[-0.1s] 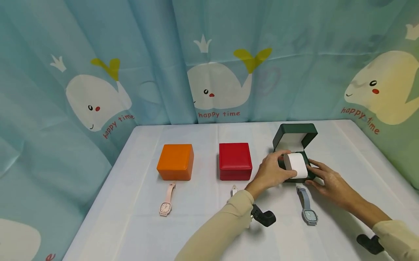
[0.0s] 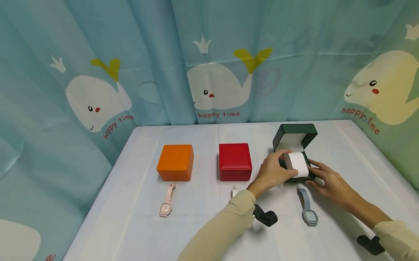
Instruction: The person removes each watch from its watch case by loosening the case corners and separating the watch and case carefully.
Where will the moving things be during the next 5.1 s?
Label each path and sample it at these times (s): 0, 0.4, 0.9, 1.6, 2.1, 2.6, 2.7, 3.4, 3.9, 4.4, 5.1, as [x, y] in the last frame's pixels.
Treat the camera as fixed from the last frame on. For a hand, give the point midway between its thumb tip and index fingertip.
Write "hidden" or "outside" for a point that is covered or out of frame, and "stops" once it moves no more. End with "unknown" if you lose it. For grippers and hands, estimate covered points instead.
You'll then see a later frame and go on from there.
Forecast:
left hand: [295, 161] [297, 160] [297, 161] [294, 159] [293, 159] [294, 161] [296, 163] [296, 161] [291, 157] [283, 153] [287, 165]
right hand: [308, 177] [307, 177] [307, 177] [308, 177] [307, 176] [307, 176] [307, 176] [307, 177] [308, 175] [318, 156] [305, 122]

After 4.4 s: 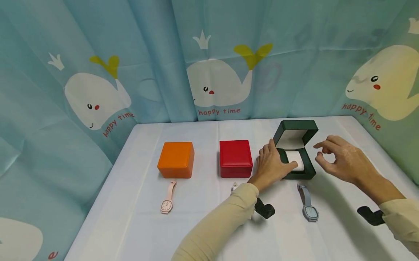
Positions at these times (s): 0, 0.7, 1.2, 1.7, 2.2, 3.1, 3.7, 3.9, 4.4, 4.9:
dark green watch case: [295, 149] [295, 150] [295, 150] [294, 151] [295, 154] [295, 157] stops
left hand: [284, 150] [288, 162] stops
right hand: [319, 153] [305, 119] [300, 123] [293, 125] [293, 132] [291, 138] [292, 140] [291, 142] [291, 147] [292, 153]

